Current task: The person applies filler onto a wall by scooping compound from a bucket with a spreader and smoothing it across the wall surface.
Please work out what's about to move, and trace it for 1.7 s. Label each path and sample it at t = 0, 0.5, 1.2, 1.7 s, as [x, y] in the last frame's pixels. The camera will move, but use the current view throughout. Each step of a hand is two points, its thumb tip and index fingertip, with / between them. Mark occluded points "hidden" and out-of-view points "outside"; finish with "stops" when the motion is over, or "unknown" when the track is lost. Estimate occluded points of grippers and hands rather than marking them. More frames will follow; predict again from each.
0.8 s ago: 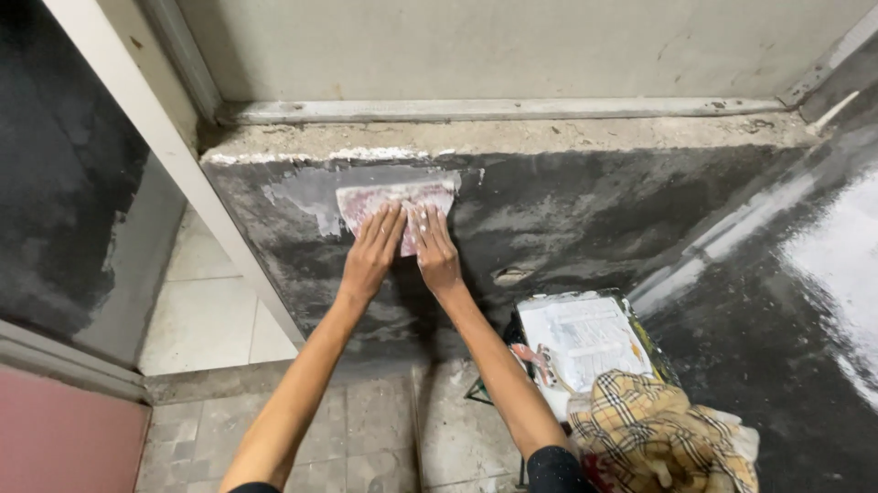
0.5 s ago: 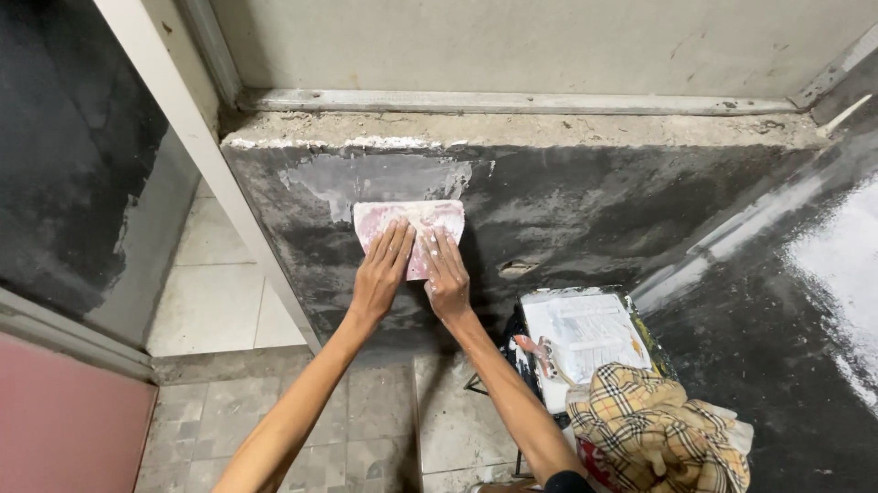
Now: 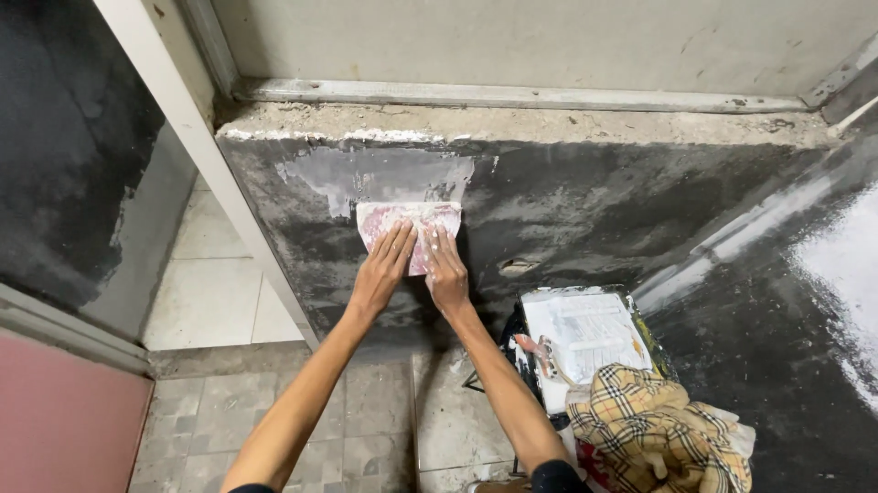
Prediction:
left hand: [398, 259]/[412, 228] [398, 263]/[413, 232] [399, 277]/[409, 243] [405, 266]/[417, 234]

